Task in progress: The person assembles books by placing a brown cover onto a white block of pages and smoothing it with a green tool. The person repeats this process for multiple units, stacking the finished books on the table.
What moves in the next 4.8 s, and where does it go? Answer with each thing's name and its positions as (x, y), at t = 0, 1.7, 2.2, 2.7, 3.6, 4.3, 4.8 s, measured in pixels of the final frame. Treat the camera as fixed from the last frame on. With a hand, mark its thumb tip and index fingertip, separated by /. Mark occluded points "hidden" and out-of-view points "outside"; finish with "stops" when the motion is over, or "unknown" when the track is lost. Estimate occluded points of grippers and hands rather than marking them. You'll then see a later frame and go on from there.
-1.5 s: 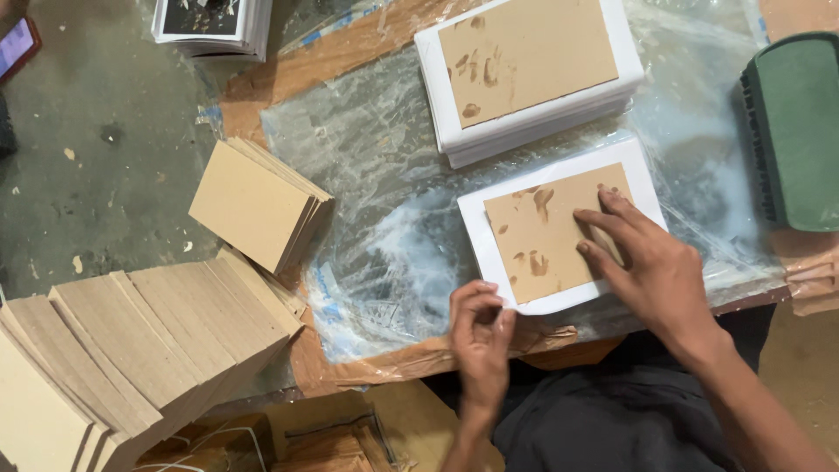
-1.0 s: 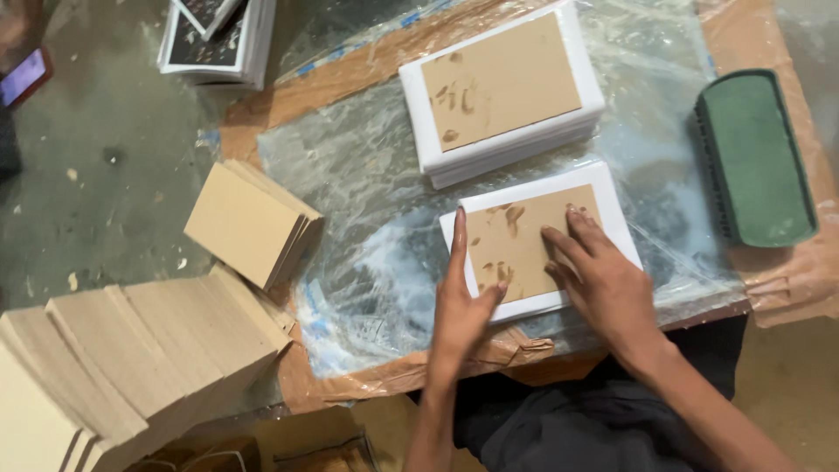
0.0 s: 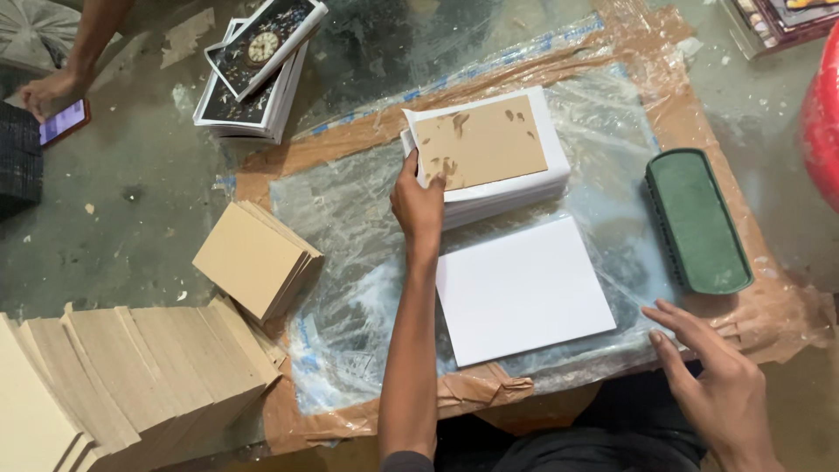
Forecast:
green brush: (697, 220) (685, 235) (370, 284) (321, 353) (477, 296) (501, 292) (500, 263)
smudged brown board on white sheet: (481, 143) (479, 170) stops
left hand: (440, 175)/(417, 148) (459, 376)/(456, 310) (522, 403)/(512, 391) (528, 399)/(495, 362) (495, 389)/(481, 350) (493, 384)/(479, 349) (486, 381)/(480, 344)
right hand: (651, 340)/(649, 307) (652, 266)/(701, 215) (382, 337)/(383, 276) (325, 394)/(331, 338) (496, 319)/(486, 279) (535, 334)/(497, 293) (520, 290)/(499, 257)

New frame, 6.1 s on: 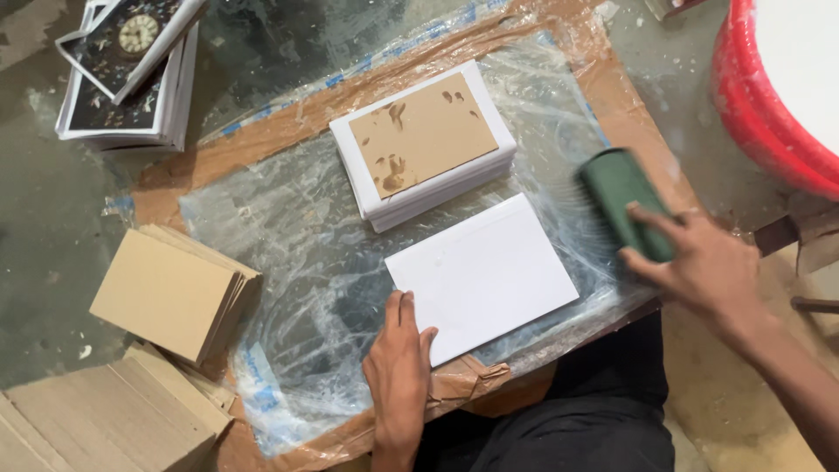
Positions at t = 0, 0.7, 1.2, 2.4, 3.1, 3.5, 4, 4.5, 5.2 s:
green brush: (627, 210) (596, 235) (392, 311) (604, 202) (643, 113) (686, 234) (599, 191) (640, 202) (640, 202)
brown cardboard cover: (163, 295) (163, 295) (163, 295) (163, 295) (163, 295) (163, 295) (163, 295) (159, 289) (483, 281)
left hand: (432, 330)/(405, 292) (476, 345)/(466, 306) (603, 354)/(600, 308) (467, 358)/(450, 320) (429, 370)/(410, 339) (431, 372)/(412, 342) (290, 353)/(250, 336) (213, 271)/(200, 291) (466, 354)/(474, 322)
right hand: (618, 255)/(630, 205) (577, 269)/(596, 214) (402, 358)/(404, 293) (611, 237)/(621, 199) (654, 126)/(665, 111) (654, 264)/(696, 237) (603, 240)/(617, 203) (592, 311)/(597, 275) (541, 303)/(544, 263)

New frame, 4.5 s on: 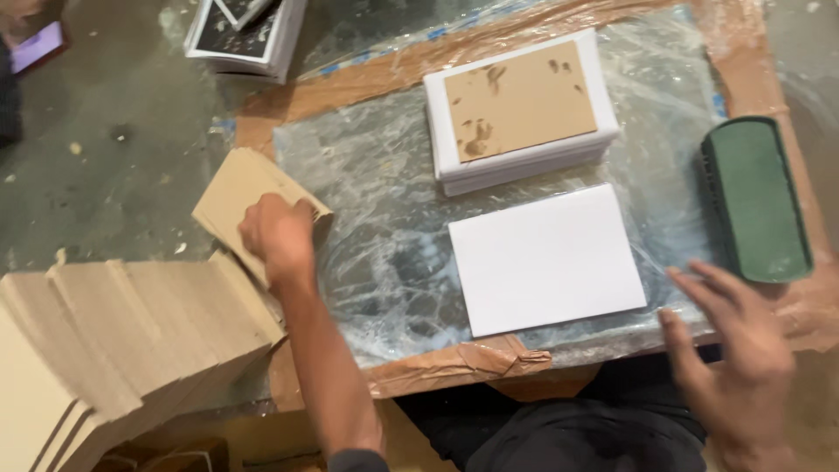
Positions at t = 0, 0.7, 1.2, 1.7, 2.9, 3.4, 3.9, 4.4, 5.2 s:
brown cardboard cover: (252, 210) (549, 255) (552, 254) (557, 252) (250, 195) stops
left hand: (296, 201)/(284, 217) (517, 323)/(531, 293) (519, 321)/(533, 295) (519, 317)/(536, 295) (496, 308)/(469, 276) (499, 313)/(474, 279) (496, 310)/(476, 276) (480, 268)/(446, 234) (488, 257)/(464, 241)
right hand: (667, 306)/(684, 269) (609, 288)/(621, 247) (616, 285)/(620, 250) (622, 279)/(622, 243) (618, 277)/(629, 231) (621, 288)/(646, 236) (616, 298)/(640, 248) (563, 278)/(567, 231) (543, 291)/(538, 245)

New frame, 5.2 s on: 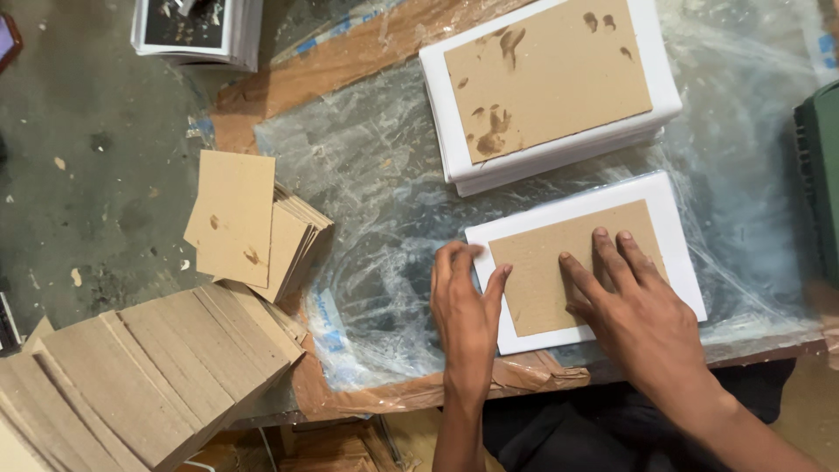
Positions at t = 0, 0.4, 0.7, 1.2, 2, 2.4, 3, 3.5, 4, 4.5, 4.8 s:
green brush: (821, 181) (821, 181) (821, 181) (821, 181) (821, 181) (821, 181) outside outside outside (731, 221) (668, 218)
brown cardboard cover: (579, 267) (580, 265) (585, 261) (583, 273) (575, 182) (535, 62) stops
white paper sheet: (583, 264) (587, 264) (590, 260) (586, 270) (581, 182) (535, 65) (544, 63) stops
left hand: (507, 269)/(478, 250) (509, 262)/(470, 230) (510, 261)/(479, 247) (522, 286)/(496, 244) (504, 225)/(453, 128) (479, 116)/(435, 90) (524, 320)/(487, 232) (529, 317)/(491, 227) (528, 315)/(496, 230) (512, 318)/(494, 253) (723, 336)/(708, 293)
right hand: (572, 305)/(567, 254) (574, 299)/(568, 249) (576, 297)/(570, 246) (580, 302)/(580, 246) (653, 194)/(681, 79) (606, 65)/outside (796, 208)/outside (799, 215)/outside (772, 238)/outside (679, 269)/(719, 199) (613, 286)/(673, 200)

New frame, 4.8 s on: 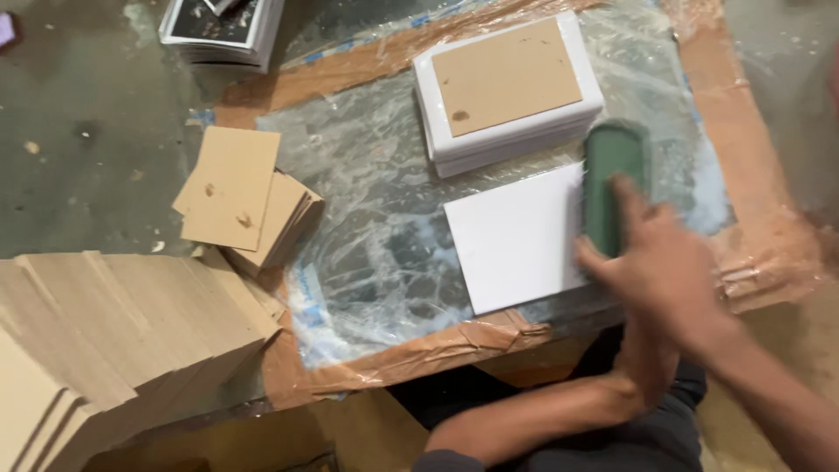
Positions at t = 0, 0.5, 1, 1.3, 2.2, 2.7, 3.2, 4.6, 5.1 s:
green brush: (613, 197) (583, 172) (732, 154) stops
brown cardboard cover: (231, 187) (231, 187) (353, 186) (556, 231) (548, 223) (551, 224) (549, 230) (546, 205) (514, 82)
white paper sheet: (530, 236) (530, 236) (530, 236) (530, 236) (530, 236) (530, 236) (530, 236) (547, 207) (514, 83)
left hand: (664, 305)/(648, 267) (480, 290)/(459, 252) (335, 261)/(328, 232) (497, 283)/(511, 251) (494, 296)/(511, 257) (497, 275)/(502, 244) (501, 235)/(458, 201) (504, 249)/(478, 197) (477, 126)/(437, 92)
right hand: (576, 253)/(616, 182) (586, 226)/(598, 177) (639, 259)/(630, 234) (615, 244)/(613, 220) (600, 247)/(602, 217) (613, 240)/(604, 214) (578, 253)/(559, 214) (615, 221)/(615, 187) (579, 90)/(601, 22)

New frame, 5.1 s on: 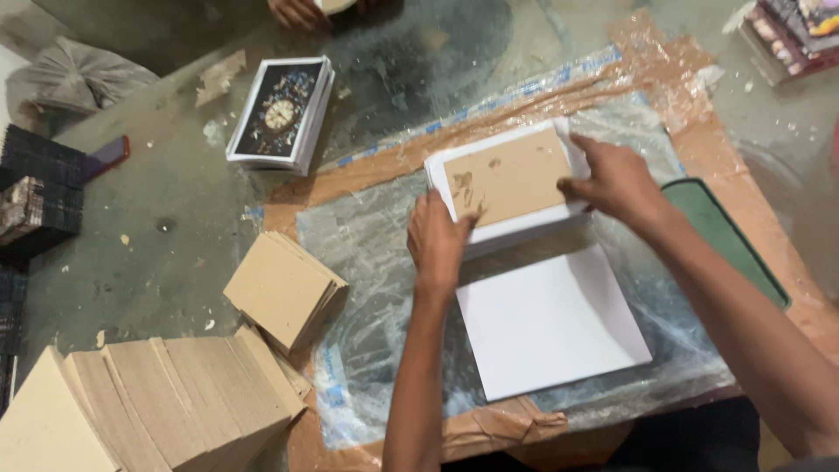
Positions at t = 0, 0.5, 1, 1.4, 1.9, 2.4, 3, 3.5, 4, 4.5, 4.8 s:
green brush: (728, 239) (716, 237) (647, 267) (553, 270) (665, 260) (468, 316) (720, 248) stops
brown cardboard cover: (278, 288) (278, 288) (278, 288) (278, 288) (278, 288) (278, 288) (264, 283) (523, 320) (539, 318) stops
left hand: (475, 218)/(439, 189) (503, 363)/(471, 287) (497, 366)/(464, 292) (496, 360)/(467, 291) (618, 374)/(610, 343) (599, 415)/(594, 375) (314, 268)/(287, 284) (475, 365)/(477, 341) (505, 387)/(517, 346) (509, 366)/(502, 330) (494, 315)/(456, 284)
right hand: (566, 187)/(583, 128) (714, 274)/(743, 232) (641, 296)/(665, 256) (540, 312)/(554, 261) (635, 285)/(668, 229) (466, 337)/(474, 287) (608, 337)/(605, 292) (621, 330)/(599, 301) (604, 339)/(593, 305) (604, 327)/(591, 305) (555, 341)/(542, 301)

